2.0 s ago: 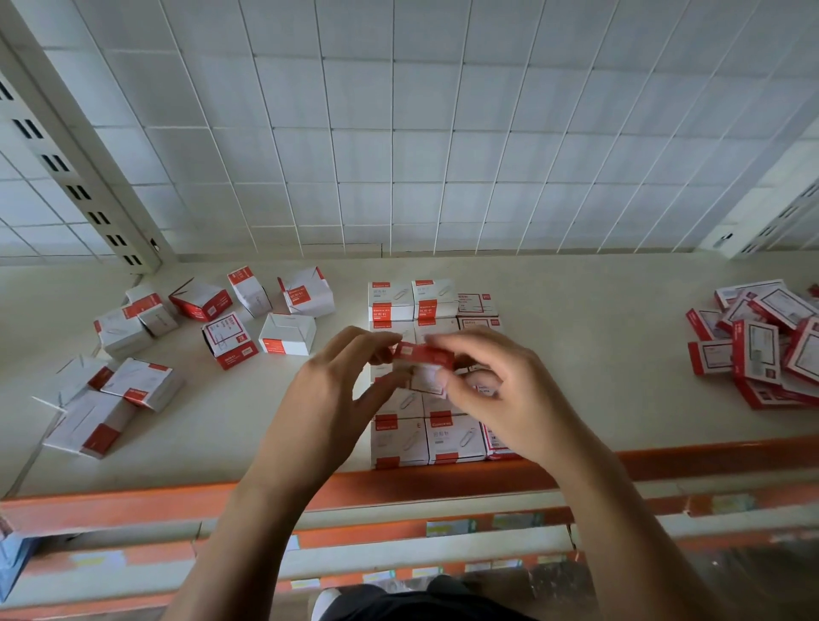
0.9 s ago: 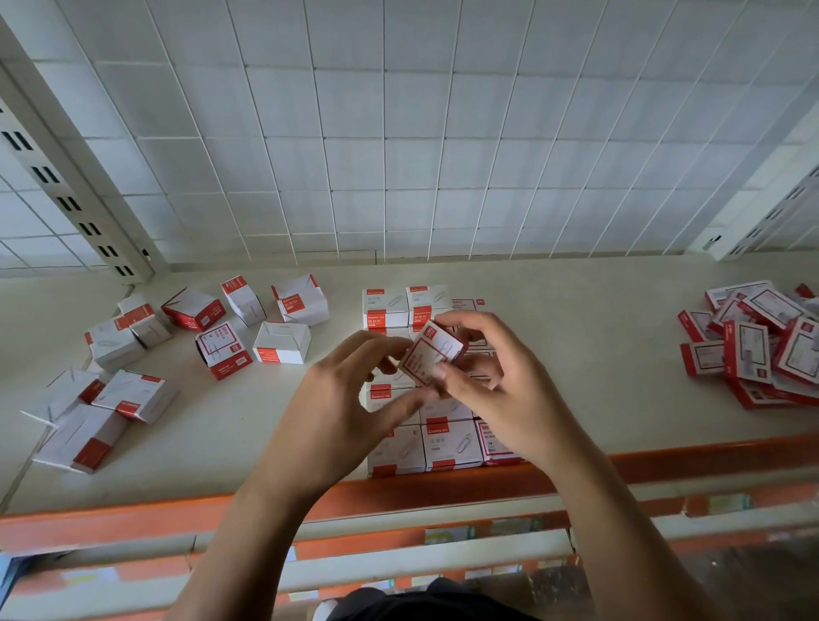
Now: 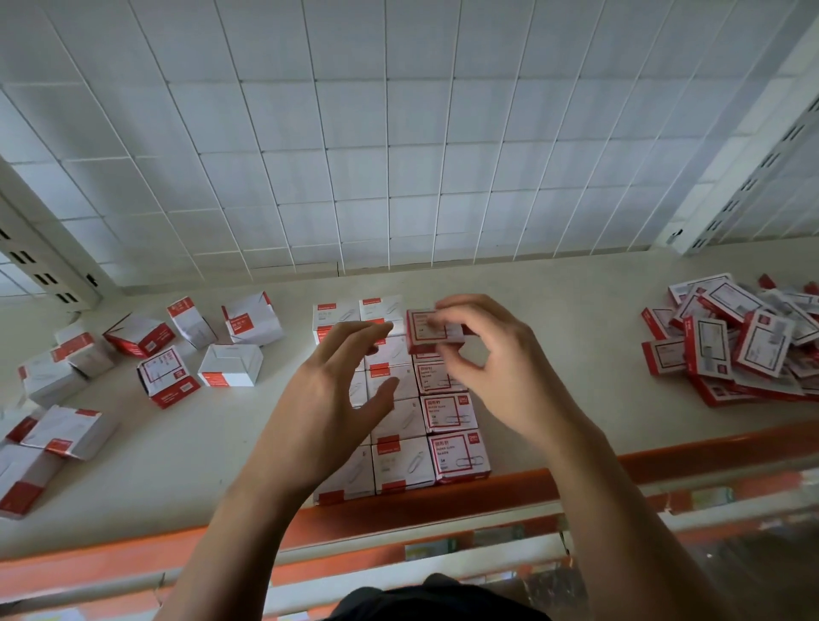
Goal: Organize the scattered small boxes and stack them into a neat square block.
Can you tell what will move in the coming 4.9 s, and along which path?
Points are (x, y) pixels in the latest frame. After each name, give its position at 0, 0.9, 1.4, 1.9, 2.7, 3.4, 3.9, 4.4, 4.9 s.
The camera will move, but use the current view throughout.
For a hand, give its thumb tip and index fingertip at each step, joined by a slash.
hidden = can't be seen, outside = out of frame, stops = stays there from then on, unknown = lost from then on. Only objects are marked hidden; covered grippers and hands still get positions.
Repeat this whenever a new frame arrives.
red-bordered paper clip box: (435, 328) (430, 311) stops
white box with red tab: (20, 479) (20, 479) (20, 479) (20, 479) (20, 479) (42, 471) (254, 412) (379, 420) (385, 430)
white box with red tab: (70, 431) (70, 431) (70, 431) (70, 431) (70, 431) (70, 424) (290, 367) (405, 368) (393, 382)
left hand: (398, 385)/(394, 324) (380, 371)/(381, 324) (370, 369)/(371, 330) (222, 479)/(219, 441) outside (2, 494)/outside (218, 444)/(208, 411) (375, 453)/(371, 408) (379, 410)/(367, 354)
right hand: (441, 348)/(436, 321) (436, 318)/(426, 300) (418, 325)/(414, 295) (263, 415)/(248, 377) (64, 464)/(52, 416) (74, 449)/(58, 406) (291, 394)/(287, 347) (407, 396)/(403, 345) (406, 409)/(387, 349)

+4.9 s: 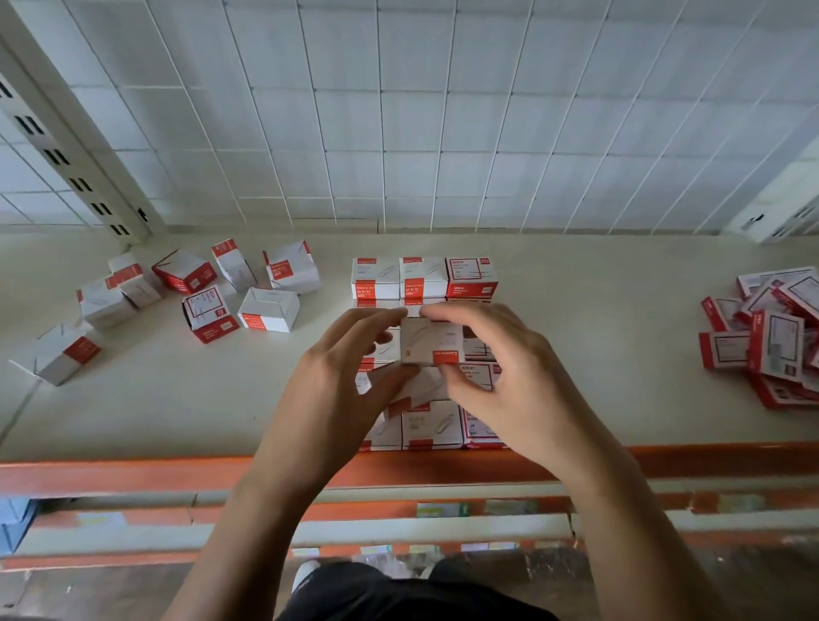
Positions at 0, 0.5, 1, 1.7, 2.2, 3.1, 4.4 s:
white box with red tab: (420, 388) (420, 388) (420, 388) (420, 388) (420, 388) (379, 360) (374, 310)
white box with red tab: (431, 341) (389, 325) (365, 303) (420, 301) (415, 301) (399, 303) (399, 303)
left hand: (414, 367)/(406, 309) (366, 330)/(364, 307) (366, 338)/(361, 281) (379, 322)/(388, 278) (380, 345)/(387, 319) (359, 369)/(360, 331) (336, 351)/(336, 300)
right hand: (441, 370)/(428, 306) (408, 334)/(392, 279) (382, 321)/(405, 270) (434, 319)/(433, 292) (434, 315)/(431, 293) (386, 372)/(387, 331) (382, 326)/(380, 288)

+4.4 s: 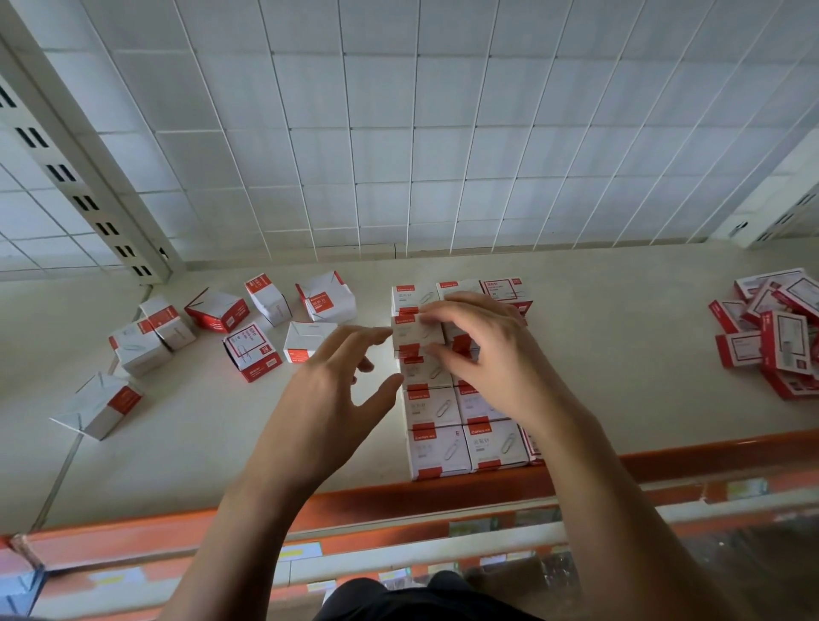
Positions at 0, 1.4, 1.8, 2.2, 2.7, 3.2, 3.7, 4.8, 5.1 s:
white box with red tab: (462, 338) (470, 324) stops
red-bordered paper clip box: (252, 351) (252, 351) (252, 351) (252, 351) (242, 364) (247, 359) (413, 382) (486, 399) (485, 399)
white box with red tab: (308, 341) (308, 341) (308, 341) (308, 341) (307, 343) (330, 327) (473, 335) (524, 361) (532, 363)
left hand: (405, 382)/(393, 330) (420, 346)/(419, 321) (391, 363)/(380, 338) (276, 377)/(258, 332) (259, 383)/(248, 345) (269, 384)/(257, 335) (428, 409)/(421, 359) (544, 397)/(500, 325) (515, 397)/(500, 342)
right hand: (433, 351)/(427, 315) (469, 340)/(469, 322) (428, 332)/(427, 309) (331, 355)/(328, 328) (307, 363)/(309, 330) (336, 351)/(340, 319) (471, 362)/(482, 323) (535, 392)/(531, 328) (549, 391)/(549, 322)

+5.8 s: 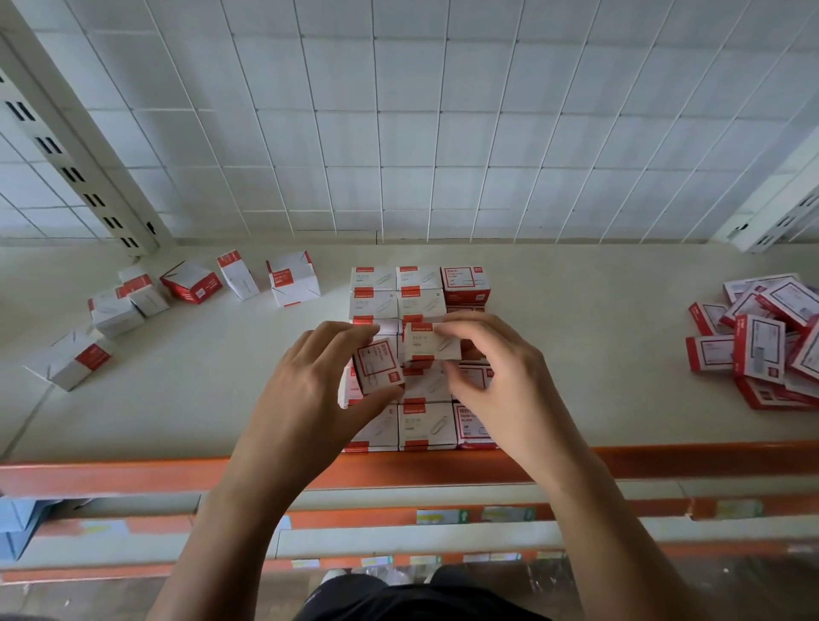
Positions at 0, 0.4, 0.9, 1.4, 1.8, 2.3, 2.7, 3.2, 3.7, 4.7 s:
red-bordered paper clip box: (377, 365) (375, 367) (373, 358) (391, 362) (422, 363) (478, 306) (472, 311) (470, 307) stops
left hand: (402, 387)/(374, 331) (386, 397)/(373, 335) (364, 392)/(365, 314) (381, 403)/(390, 315) (411, 391)/(424, 318) (434, 346)/(432, 282) (429, 338)/(424, 305) (432, 355)/(423, 316) (433, 355)/(423, 321) (105, 379)/(104, 355)
right hand: (445, 363)/(441, 323) (441, 354)/(438, 330) (395, 346)/(397, 309) (405, 345)/(401, 316) (438, 349)/(445, 329) (483, 326)/(493, 284) (482, 327)/(483, 297) (480, 324)/(483, 303) (474, 320)/(474, 302) (167, 362)/(159, 335)

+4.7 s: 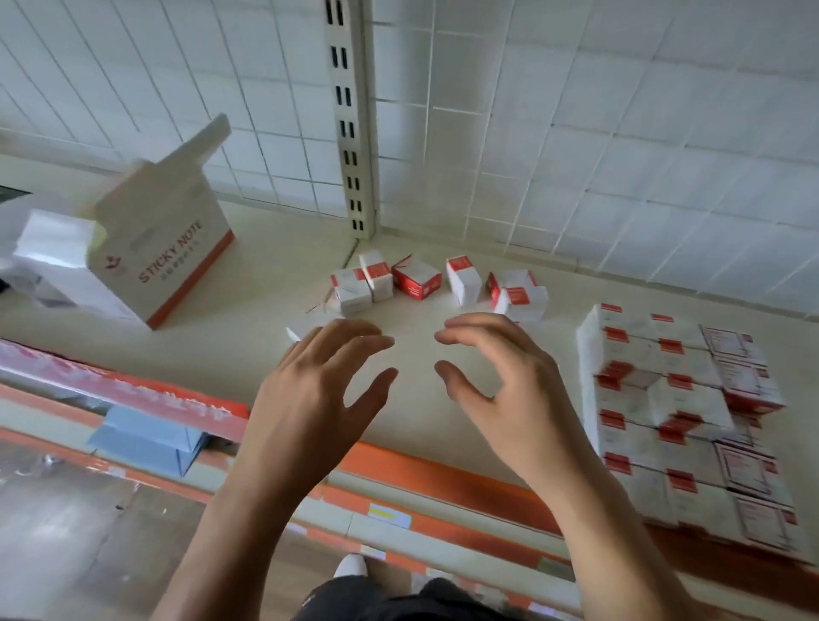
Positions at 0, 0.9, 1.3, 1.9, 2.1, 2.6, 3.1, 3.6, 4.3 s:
white box with red tab: (311, 325) (295, 314) (290, 318) (456, 348) (556, 387) (631, 440) stops
white box with red tab: (351, 291) (342, 290) (341, 301) (548, 338) (660, 366) (722, 396) (698, 405) (652, 378) (630, 389)
left hand: (391, 370)/(388, 345) (293, 320)/(285, 288) (287, 326)/(280, 292) (462, 373)/(468, 328) (580, 415)/(583, 362) (665, 479)/(672, 418) (702, 447)/(691, 360) (666, 407)/(643, 343) (633, 410)/(616, 374)
right hand: (443, 367)/(442, 338) (338, 314)/(340, 280) (330, 308)/(338, 305) (536, 355)/(556, 321) (646, 385)/(672, 349) (728, 422)/(741, 376) (709, 440)/(722, 395) (669, 403)/(667, 377) (653, 407)/(665, 407)

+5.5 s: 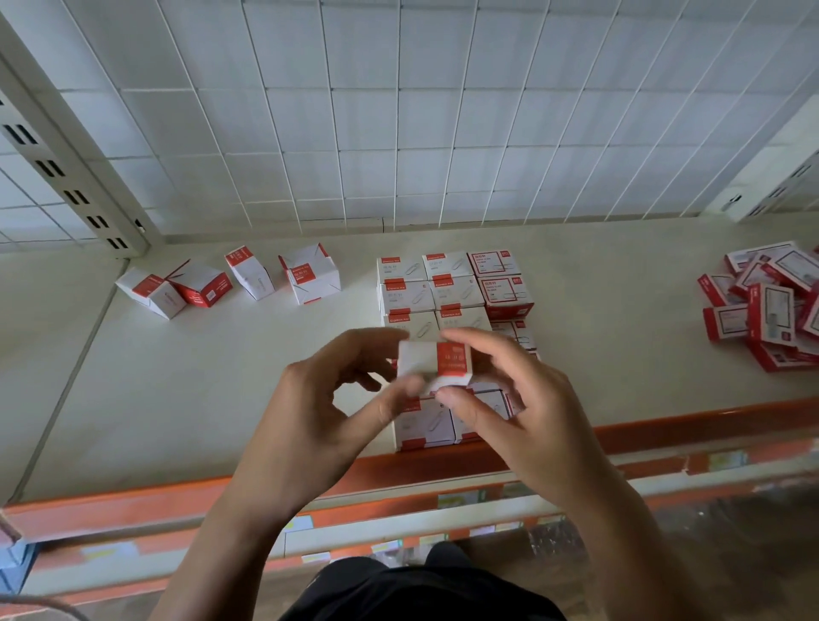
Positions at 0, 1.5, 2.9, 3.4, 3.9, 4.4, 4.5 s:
white box with red tab: (435, 364) (451, 384) (470, 367) (470, 368) (501, 361) stops
left hand: (426, 383)/(414, 336) (445, 428)/(441, 357) (406, 346)/(411, 330) (409, 349)/(413, 329) (290, 350)/(287, 325) (232, 293)/(231, 260) (235, 291)/(234, 255)
right hand: (445, 393)/(445, 331) (465, 409)/(462, 357) (464, 369)/(461, 316) (461, 348)/(455, 309) (332, 306)/(337, 280) (272, 274)/(308, 256) (285, 280)/(308, 258)

